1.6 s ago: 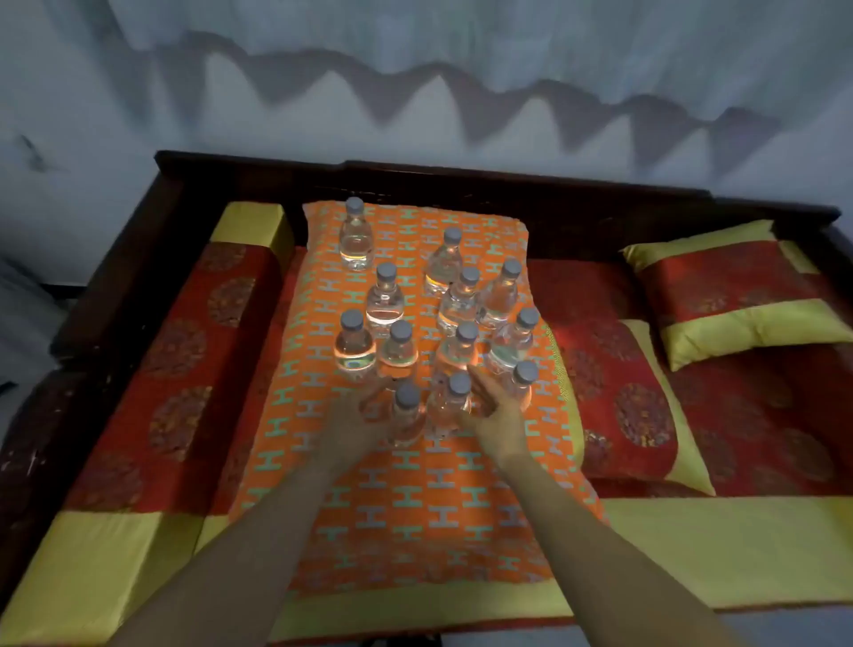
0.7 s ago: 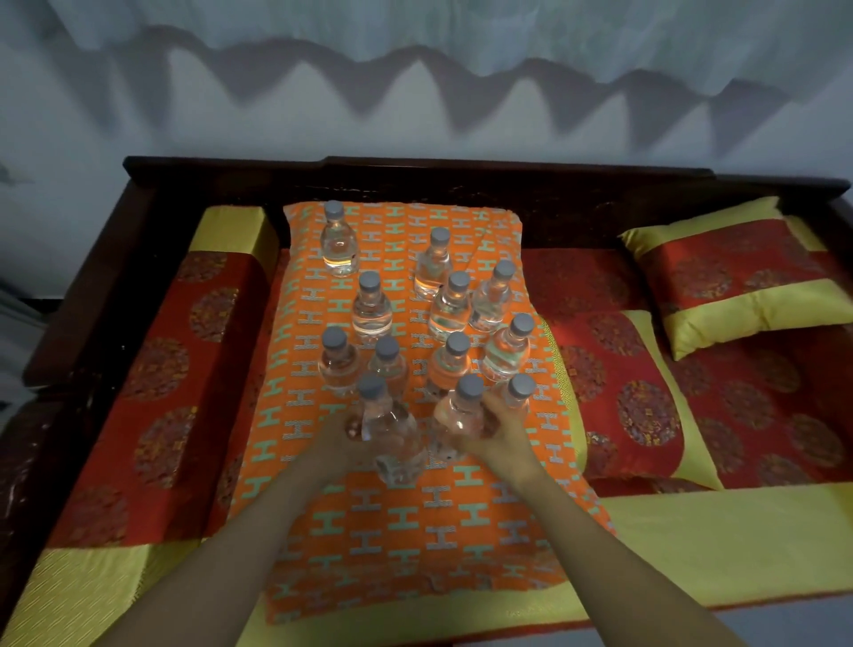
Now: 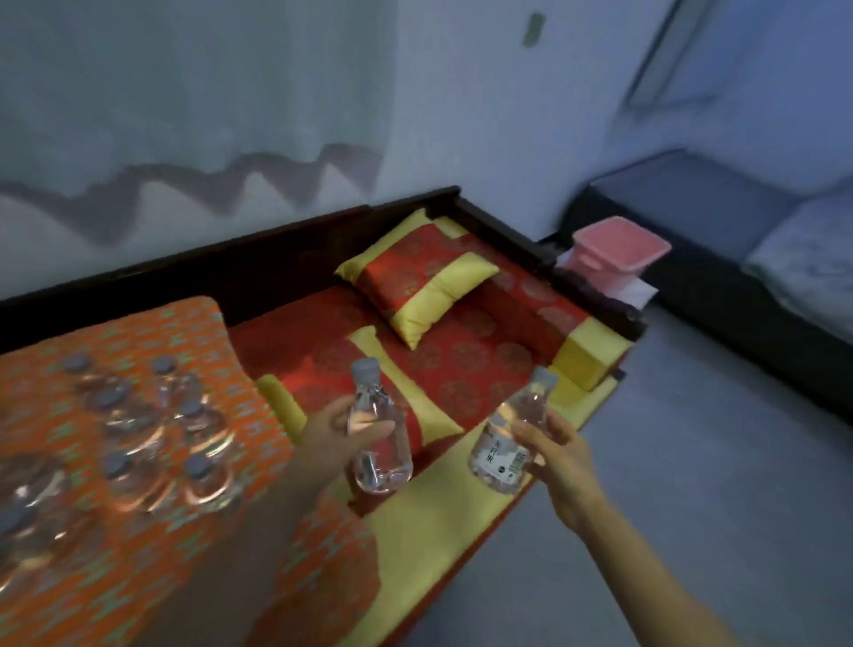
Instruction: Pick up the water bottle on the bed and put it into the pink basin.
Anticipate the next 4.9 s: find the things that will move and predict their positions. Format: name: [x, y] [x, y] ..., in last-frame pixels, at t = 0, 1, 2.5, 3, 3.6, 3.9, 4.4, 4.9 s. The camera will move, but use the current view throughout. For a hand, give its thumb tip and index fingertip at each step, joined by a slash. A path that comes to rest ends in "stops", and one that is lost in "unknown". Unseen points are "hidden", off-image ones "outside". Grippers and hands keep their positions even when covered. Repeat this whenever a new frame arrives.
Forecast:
clear water bottle with grey cap: [377, 432] [742, 268] [650, 196] [623, 228] [614, 236] [611, 240] [615, 238] [619, 234]
clear water bottle with grey cap: [512, 435] outside [676, 193] [640, 220] [627, 233] [624, 236] [628, 229] [630, 226]
left hand: [389, 436]/[384, 416] [739, 272]/[725, 269] [640, 208]/[625, 206] [625, 238]/[611, 232] [615, 245]/[603, 238] [614, 246]/[599, 244] [617, 241]/[604, 241] [622, 241]/[611, 235]
right hand: [508, 430]/[512, 413] [851, 317]/[851, 311] [664, 205]/[659, 200] [630, 230]/[632, 223] [618, 242]/[619, 235] [618, 243]/[616, 239] [620, 237]/[621, 229] [626, 233]/[624, 231]

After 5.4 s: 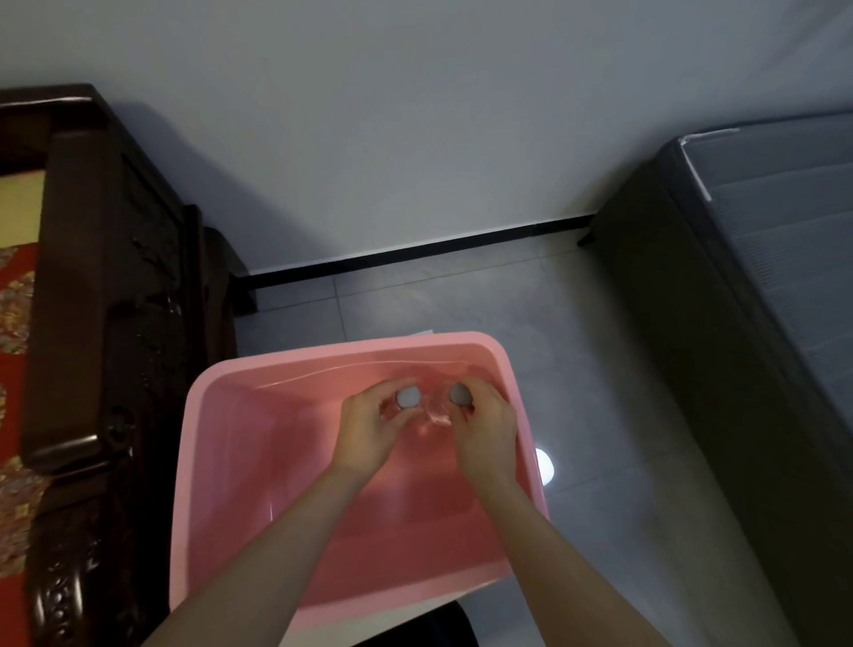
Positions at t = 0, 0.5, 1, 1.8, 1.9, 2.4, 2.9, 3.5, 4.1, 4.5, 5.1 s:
left hand: [418, 408]/[417, 380] [415, 417]/[426, 366] outside unknown
right hand: [456, 407]/[452, 405] [457, 411]/[458, 390] [422, 145]/[475, 38] unknown

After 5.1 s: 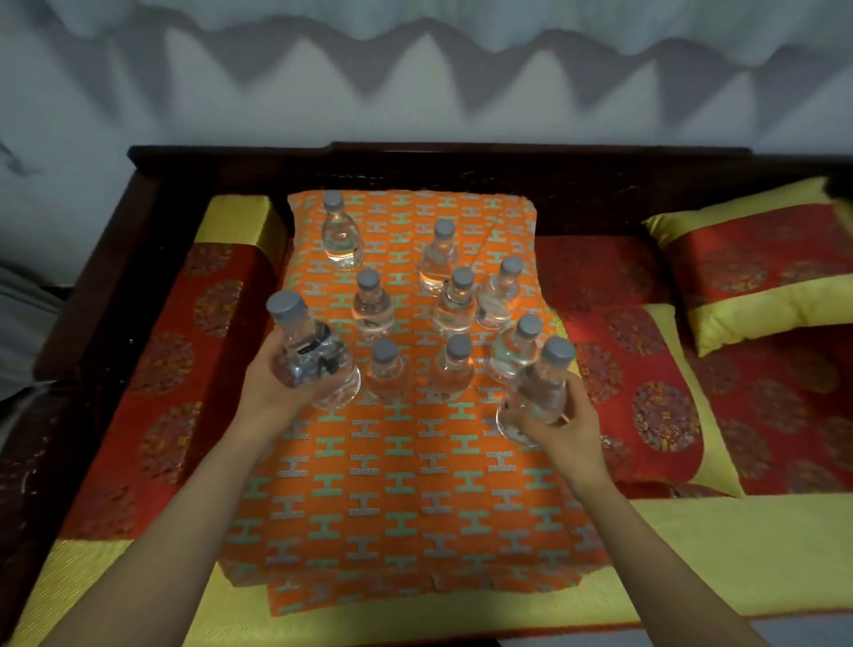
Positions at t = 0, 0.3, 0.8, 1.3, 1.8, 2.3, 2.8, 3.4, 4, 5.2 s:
clear water bottle with grey cap: [313, 354] [406, 343] [815, 492] outside outside outside outside outside outside outside
clear water bottle with grey cap: [537, 394] [625, 416] outside outside outside outside outside outside outside outside
left hand: [348, 380]/[321, 330] [442, 385]/[421, 335] [848, 543]/[847, 502] outside outside outside outside outside outside outside
right hand: [506, 418]/[531, 374] [600, 438]/[629, 403] outside outside outside outside outside outside outside outside

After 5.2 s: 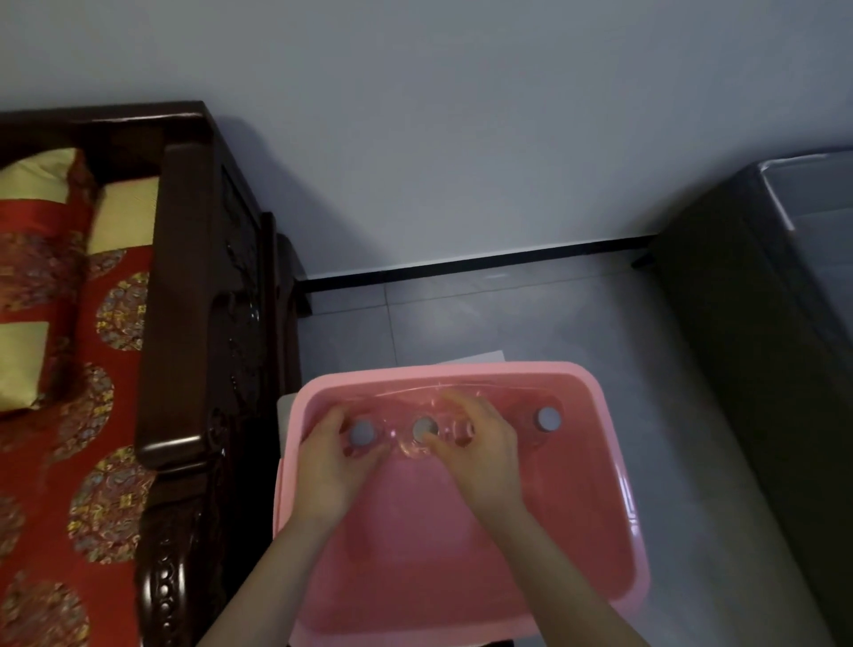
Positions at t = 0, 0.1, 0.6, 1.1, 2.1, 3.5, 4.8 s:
left hand: [394, 444]/[372, 410] [393, 447]/[379, 418] [386, 436]/[385, 421] [394, 439]/[384, 413] unknown
right hand: [426, 438]/[437, 394] [424, 441]/[428, 405] [425, 434]/[426, 421] [423, 441]/[425, 412] unknown

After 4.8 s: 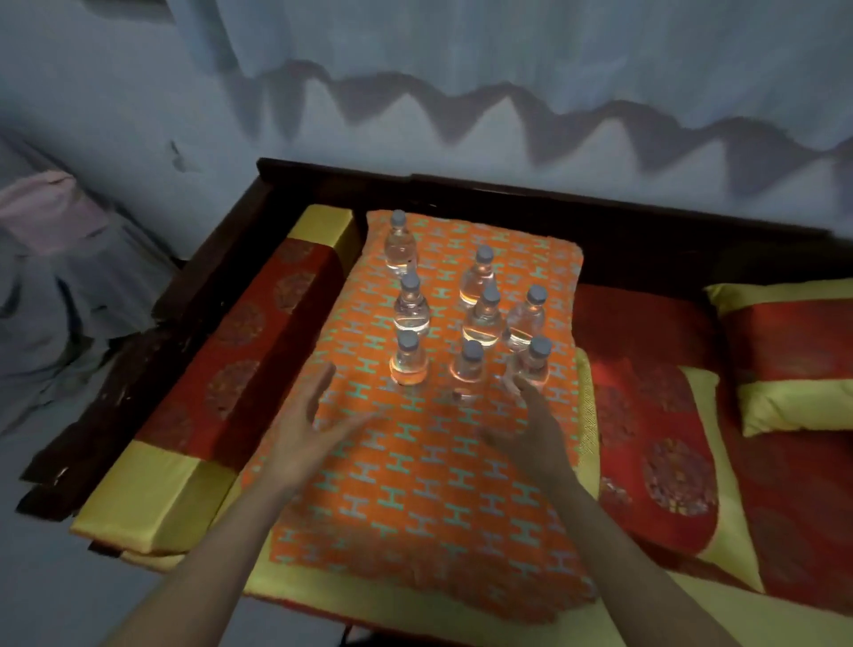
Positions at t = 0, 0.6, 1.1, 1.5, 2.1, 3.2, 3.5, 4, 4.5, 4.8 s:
clear water bottle with grey cap: [408, 360] [409, 363] [405, 355] [394, 350] [573, 396] outside hidden hidden outside outside
clear water bottle with grey cap: [467, 370] [468, 370] [468, 370] [492, 378] [764, 560] hidden hidden hidden hidden hidden
left hand: [368, 422]/[337, 365] [420, 395]/[407, 346] [415, 389]/[408, 344] [401, 376]/[397, 346] [570, 424]/[575, 404] outside unknown
right hand: [475, 436]/[512, 378] [442, 386]/[471, 353] [446, 388]/[470, 355] [471, 390]/[497, 359] [736, 550]/[763, 558] unknown

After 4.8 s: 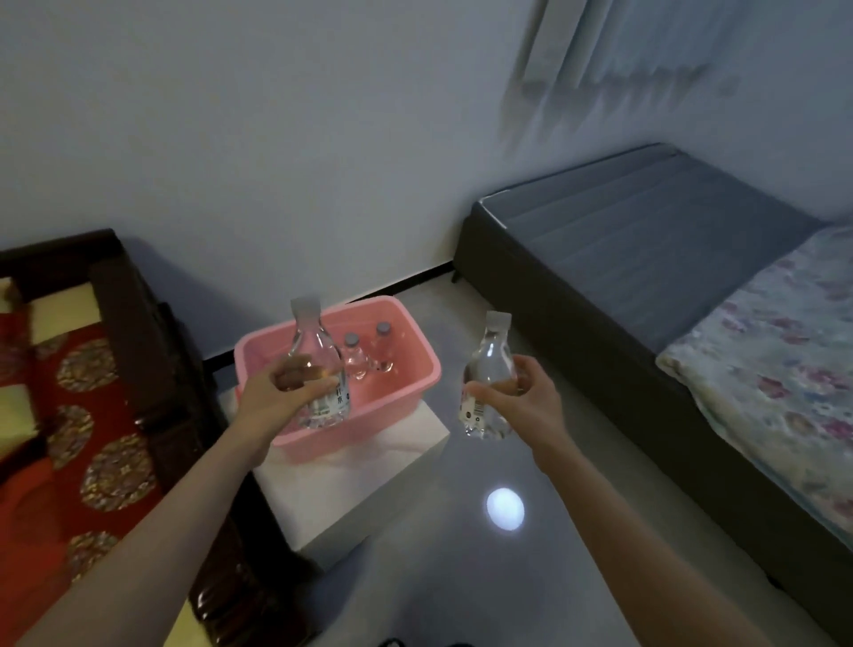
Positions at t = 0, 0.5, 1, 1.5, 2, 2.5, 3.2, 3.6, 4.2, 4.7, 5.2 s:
clear water bottle with grey cap: [317, 367] [315, 345] [339, 375] [343, 381] [365, 384] [366, 380] [365, 368] [369, 371] [369, 371] hidden hidden
clear water bottle with grey cap: [489, 379] [416, 333] [380, 363] [386, 368] [388, 366] [390, 357] [390, 359] [396, 360] [396, 360] hidden hidden
left hand: [333, 386]/[316, 362] [338, 354]/[310, 338] [359, 384]/[332, 366] [361, 388]/[334, 371] [376, 393]/[354, 371] [381, 389]/[356, 364] [375, 369]/[370, 353] [354, 333]/[339, 318] [46, 263]/outside unknown
right hand: [469, 390]/[496, 367] [403, 344]/[418, 317] [372, 368]/[378, 346] [383, 376]/[380, 356] [390, 360]/[382, 355] [398, 347]/[389, 339] [404, 352]/[396, 351] [395, 317]/[399, 308] [252, 223]/[243, 176] unknown

